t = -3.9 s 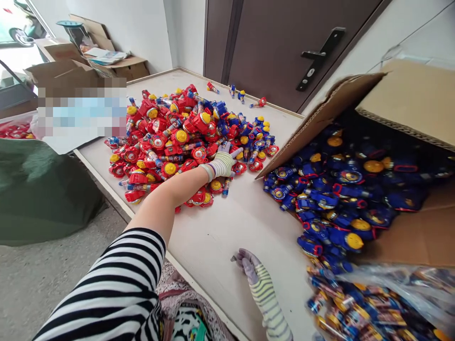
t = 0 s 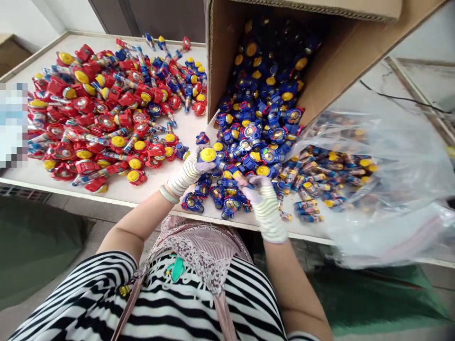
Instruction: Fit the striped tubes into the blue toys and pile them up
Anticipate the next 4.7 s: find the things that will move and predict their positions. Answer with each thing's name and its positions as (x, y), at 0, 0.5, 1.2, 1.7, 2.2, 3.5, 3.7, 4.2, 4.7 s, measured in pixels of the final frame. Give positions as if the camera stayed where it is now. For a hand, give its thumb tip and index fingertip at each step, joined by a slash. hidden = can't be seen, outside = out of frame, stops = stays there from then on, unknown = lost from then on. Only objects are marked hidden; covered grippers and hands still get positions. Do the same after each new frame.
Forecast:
blue toy with yellow cap: (208, 156) (218, 173) (221, 179) (220, 179) (134, 73) hidden hidden hidden hidden
striped tube: (241, 180) (231, 188) (233, 198) (229, 198) hidden hidden hidden hidden hidden
blue toy with yellow cap: hidden hidden hidden hidden hidden (218, 167) (221, 173) (221, 177) (143, 83)
striped tube: hidden hidden hidden hidden hidden (233, 185) (233, 186) (230, 197) hidden
left hand: (215, 165)/(211, 148) (223, 183)/(228, 163) (224, 190)/(230, 170) (221, 190)/(228, 169) (169, 92)/(156, 81) (220, 158)/(221, 160) (226, 161)/(224, 165) (227, 170)/(225, 169) (190, 120)/(182, 121)
right hand: (247, 187)/(251, 180) (226, 188)/(227, 189) (233, 185)/(224, 202) (226, 198)/(222, 201) (288, 206)/(285, 200) (227, 186)/(229, 176) (226, 185)/(226, 184) (229, 185)/(219, 198) (292, 205)/(287, 198)

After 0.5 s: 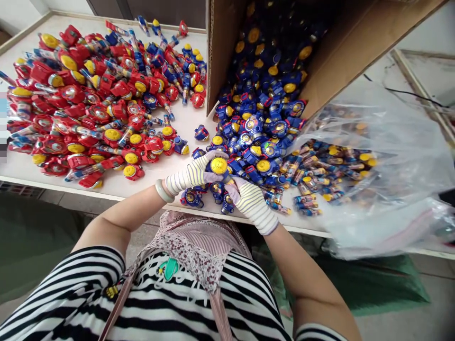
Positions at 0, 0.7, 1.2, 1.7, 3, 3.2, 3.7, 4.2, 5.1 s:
blue toy with yellow cap: (219, 168) (222, 174) (220, 174) (127, 59) hidden hidden hidden hidden hidden
striped tube: (232, 184) (234, 193) (230, 193) hidden hidden hidden hidden hidden hidden
blue toy with yellow cap: hidden hidden hidden hidden (218, 162) (222, 168) (222, 172) (138, 70) hidden
striped tube: hidden hidden hidden hidden (234, 180) (234, 182) (230, 192) hidden hidden
left hand: (223, 178)/(229, 158) (225, 186)/(232, 165) (221, 185)/(229, 164) (166, 81)/(152, 69) (221, 152)/(221, 154) (227, 156)/(225, 160) (229, 165)/(226, 164) (189, 112)/(180, 113) (219, 155)/(223, 153)
right hand: (227, 183)/(227, 185) (234, 180)/(225, 197) (226, 193)/(222, 196) (288, 201)/(285, 195) (228, 181)/(229, 171) (226, 180)/(227, 179) (230, 180)/(219, 194) (292, 200)/(287, 193) (236, 179)/(236, 168)

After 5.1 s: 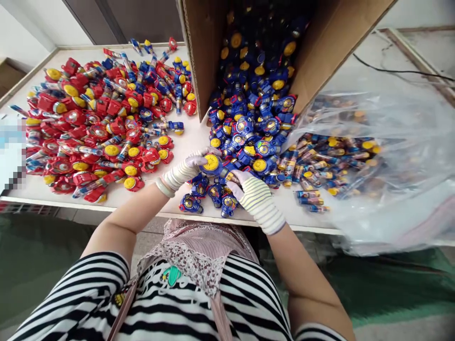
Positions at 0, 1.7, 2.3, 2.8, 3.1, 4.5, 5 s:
blue toy with yellow cap: hidden (199, 161) (204, 163) (208, 168) (211, 166) hidden hidden
blue toy with yellow cap: hidden hidden hidden hidden hidden (193, 181) (201, 168)
left hand: (207, 158)/(213, 155) (200, 142)/(201, 140) (205, 162)/(209, 154) (215, 158)/(214, 160) (221, 166)/(218, 159) (196, 189)/(201, 180) (200, 165)/(203, 162)
right hand: (229, 180)/(230, 169) (302, 176)/(309, 176) (226, 180)/(224, 168) (222, 183)/(226, 174) (224, 180)/(219, 188) (329, 205)/(323, 198) (299, 205)/(301, 195)

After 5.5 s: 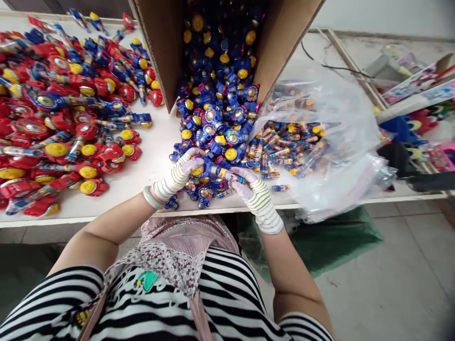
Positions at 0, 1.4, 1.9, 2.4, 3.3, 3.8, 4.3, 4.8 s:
blue toy with yellow cap: (202, 167) outside hidden hidden hidden hidden hidden hidden
blue toy with yellow cap: hidden hidden (173, 176) (179, 172) (194, 162) (191, 164) hidden hidden
striped tube: hidden hidden hidden (271, 171) (214, 174) (208, 180) hidden hidden
blue toy with yellow cap: (171, 202) (171, 202) (171, 202) (171, 202) (171, 202) (171, 202) (171, 202) (174, 190)
left hand: (202, 160)/(206, 157) (16, 39)/outside (180, 188)/(182, 173) unknown
right hand: (234, 182)/(232, 170) (248, 170)/(245, 159) (286, 178)/(285, 172) (261, 171)/(262, 166) (205, 183)/(210, 184) (203, 185)/(203, 188) (272, 179)/(270, 168) (261, 182)/(262, 175)

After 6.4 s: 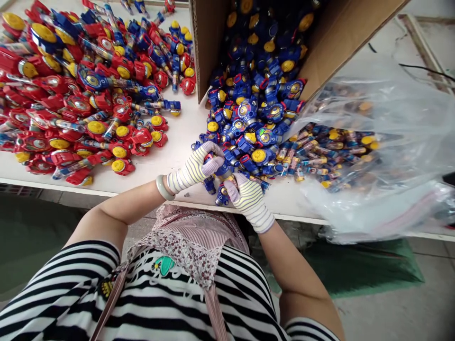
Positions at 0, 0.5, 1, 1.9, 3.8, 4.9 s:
blue toy with yellow cap: (217, 164) (114, 61) hidden hidden hidden hidden
striped tube: (232, 179) (147, 58) hidden hidden hidden hidden
blue toy with yellow cap: (209, 185) (209, 185) (209, 183) (237, 172) hidden hidden
blue toy with yellow cap: (199, 145) (199, 145) (199, 145) (199, 145) hidden (216, 162)
striped tube: hidden hidden hidden hidden (313, 183) (232, 178)
left hand: (223, 156)/(220, 156) (101, 40)/(118, 56) (207, 186)/(217, 176) (244, 176)/(243, 162) unknown
right hand: (223, 180)/(226, 178) (248, 181)/(251, 163) (307, 180)/(305, 173) (263, 187)/(266, 178) (303, 182)/(305, 178) (227, 180)/(231, 174)

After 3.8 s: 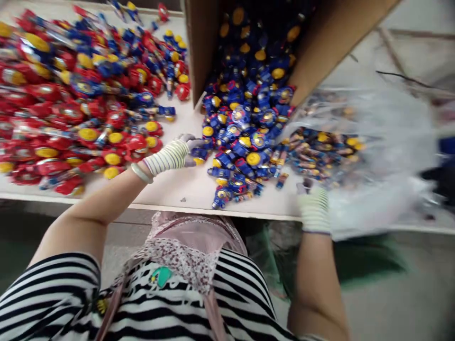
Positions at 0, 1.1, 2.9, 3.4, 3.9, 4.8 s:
striped tube: (307, 185) (229, 182) hidden hidden hidden hidden
blue toy with yellow cap: hidden hidden (219, 175) (220, 174) (217, 172) (210, 168)
striped tube: hidden hidden hidden (304, 174) (293, 188) (228, 184)
right hand: (298, 183)/(300, 179) (225, 185)/(229, 178) (294, 179)/(290, 172) (292, 174)/(297, 176) (287, 191)/(286, 185) (225, 187)/(225, 177)

